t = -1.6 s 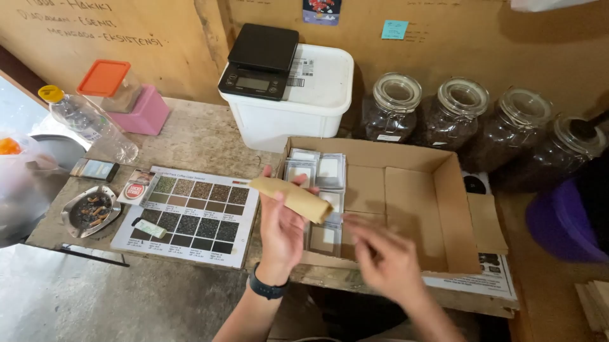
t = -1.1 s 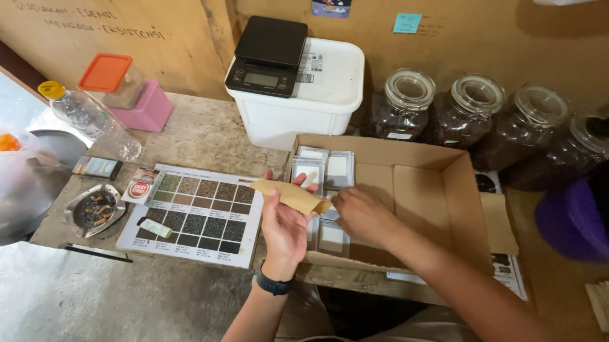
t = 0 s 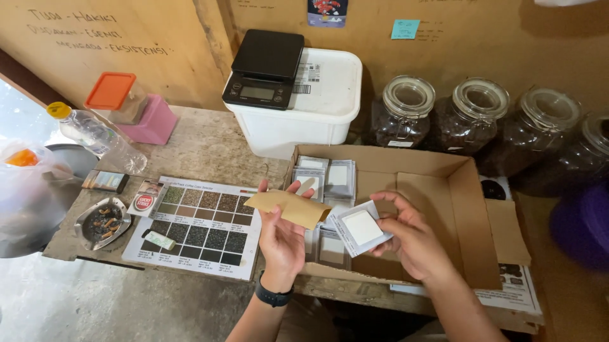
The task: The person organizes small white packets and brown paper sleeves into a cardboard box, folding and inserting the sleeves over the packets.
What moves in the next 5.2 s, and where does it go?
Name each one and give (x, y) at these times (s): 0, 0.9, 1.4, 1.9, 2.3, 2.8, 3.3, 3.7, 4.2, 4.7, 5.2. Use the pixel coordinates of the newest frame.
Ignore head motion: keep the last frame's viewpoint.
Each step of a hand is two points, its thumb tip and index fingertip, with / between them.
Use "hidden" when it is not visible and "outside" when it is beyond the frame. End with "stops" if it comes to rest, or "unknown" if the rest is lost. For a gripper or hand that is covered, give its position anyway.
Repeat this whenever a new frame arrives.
brown paper sleeve: (288, 207) (317, 216) (323, 218) (326, 221) (336, 227) (350, 210) (325, 224) (331, 231) (332, 234) (341, 238) (340, 247)
small white packet: (361, 228) (358, 229) (363, 225) (362, 227) (370, 229) (387, 238) (359, 261) (359, 262) (356, 265) hidden hidden
left hand: (275, 207)/(265, 182) (323, 230)/(289, 185) (329, 233)/(294, 189) (332, 239)/(298, 193) (345, 251)/(312, 198) (323, 222)/(306, 181) (312, 214)/(317, 191) (309, 214)/(323, 194) (316, 212)/(326, 199) (339, 226)/(340, 201) (333, 224)/(333, 200)
right hand: (378, 224)/(372, 199) (364, 231)/(360, 222) (371, 228)/(368, 218) (369, 232)/(367, 221) (368, 234)/(369, 199) (386, 235)/(389, 228) (375, 264)/(368, 256) (374, 262)/(369, 256) (364, 265)/(361, 256) (369, 261)/(368, 268) (373, 268)/(364, 269)

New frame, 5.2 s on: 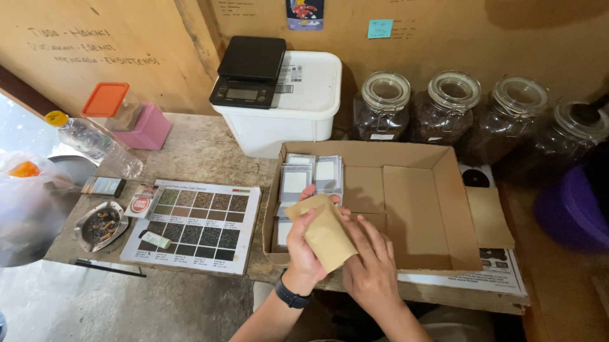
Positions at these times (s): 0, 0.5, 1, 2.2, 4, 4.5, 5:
brown paper sleeve: (323, 233) (341, 231) (347, 227) (357, 206) outside outside outside
left hand: (314, 211)/(316, 190) (313, 215)/(326, 199) (335, 238)/(331, 234) (347, 229)/(347, 226) unknown
right hand: (354, 251)/(347, 253) (362, 246)/(360, 235) (367, 242)/(400, 212) (370, 217)/(365, 213) outside outside outside

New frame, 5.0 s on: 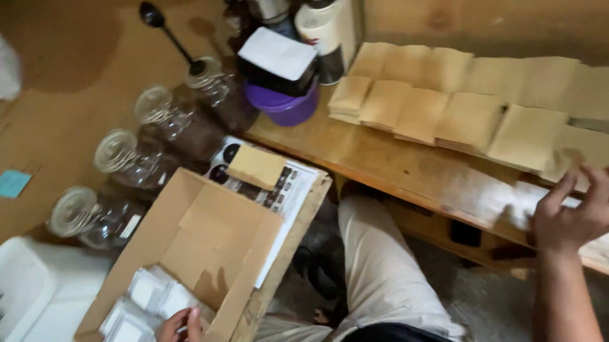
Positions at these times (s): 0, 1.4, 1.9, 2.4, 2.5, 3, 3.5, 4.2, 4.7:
brown paper sleeve: (257, 165) (246, 161) (230, 156) (184, 299) (177, 301) (158, 308) outside outside outside
left hand: (196, 310)/(192, 309) (195, 305)/(190, 307) (191, 310)/(189, 313) (161, 332)/(166, 320) (162, 330)/(169, 336) outside (160, 337)/outside (165, 340)/outside outside
right hand: (577, 173)/(583, 166) (263, 171)/(263, 177) (249, 152)/(254, 154) (187, 271)/(190, 272) (182, 280)/(166, 272) (174, 284)/(171, 276) (173, 333)/(152, 333) (181, 337)/(162, 333) (179, 339)/(159, 341)

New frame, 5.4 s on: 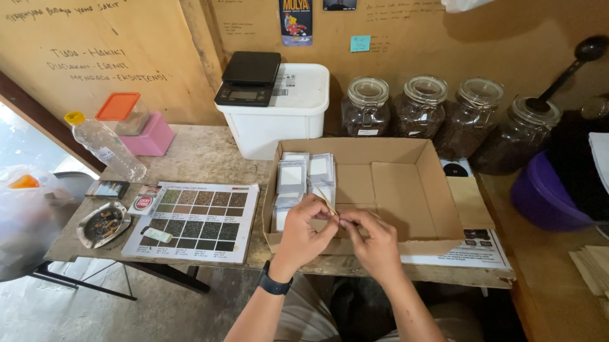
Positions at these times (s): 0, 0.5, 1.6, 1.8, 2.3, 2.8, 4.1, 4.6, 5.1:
brown paper sleeve: (326, 205) (329, 203) (319, 210) (320, 210) (309, 205) (271, 182) (275, 182) (274, 181) (286, 184)
small white packet: hidden hidden hidden hidden hidden (323, 198) (350, 165) (339, 194) (342, 203)
left hand: (339, 219)/(332, 223) (341, 222)/(341, 224) (313, 194)/(309, 173) (317, 194)/(312, 173) (305, 200)/(296, 171) (257, 174)/(254, 168) (263, 175)/(260, 168) (266, 172)/(254, 165) (288, 186)/(262, 165)
right hand: (344, 220)/(339, 215) (346, 225)/(345, 219) (321, 243)/(326, 235) (321, 244)/(324, 235) (316, 249)/(325, 245) (332, 197)/(327, 196) (357, 154)/(358, 154) (339, 187)/(335, 172) (340, 195)/(333, 187)

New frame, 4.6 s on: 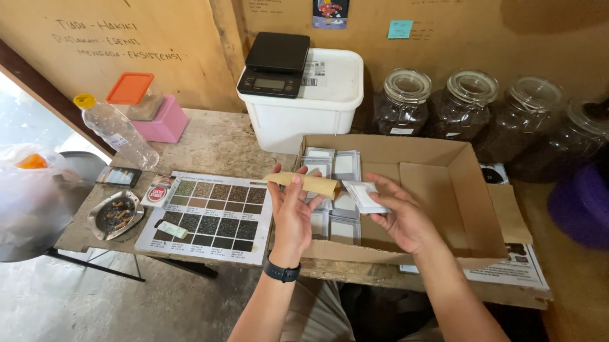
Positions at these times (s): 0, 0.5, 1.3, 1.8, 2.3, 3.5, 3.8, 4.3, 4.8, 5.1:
brown paper sleeve: (303, 184) (317, 190) (329, 196) (331, 197) (334, 197) (326, 202) (324, 200) (334, 217) (336, 218) (341, 224)
small white packet: (365, 197) (368, 206) (369, 208) (372, 208) (374, 207) (365, 232) (353, 238) (352, 254) (351, 253) hidden
left hand: (295, 175)/(280, 164) (321, 194)/(290, 166) (341, 210)/(299, 170) (342, 209)/(302, 171) (345, 212)/(304, 171) (322, 200)/(309, 167) (313, 195)/(307, 171) (316, 198)/(328, 187) (321, 197)/(334, 184) (330, 207)/(334, 189)
right hand: (373, 195)/(367, 176) (372, 202)/(363, 192) (373, 201)/(366, 193) (376, 201)/(370, 193) (378, 201)/(372, 193) (369, 228)/(364, 220) (372, 245)/(365, 235) (367, 250)/(363, 245) (359, 257)/(359, 243) (364, 257)/(364, 256)

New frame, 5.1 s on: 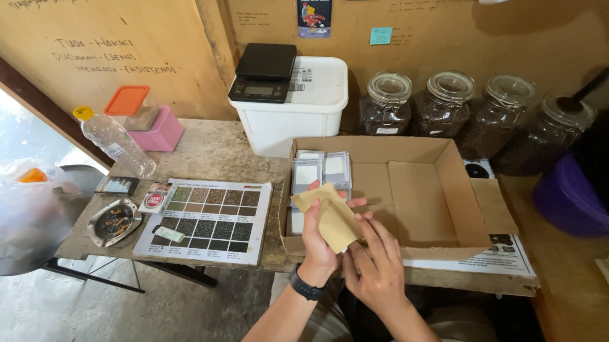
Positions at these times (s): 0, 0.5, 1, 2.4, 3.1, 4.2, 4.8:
brown paper sleeve: (329, 217) (334, 221) (338, 224) (368, 201) (360, 214) (365, 215) (369, 199)
left hand: (318, 201)/(322, 184) (324, 204)/(329, 190) (327, 207)/(334, 190) (369, 225)/(361, 211) (364, 229)/(362, 214) (344, 202)/(342, 222) (359, 205)/(356, 213)
right hand: (351, 246)/(352, 246) (345, 249)/(346, 241) (346, 250)/(354, 242) (374, 210)/(379, 198) (367, 210)/(364, 206) (383, 204)/(373, 213) (372, 212)/(370, 199)

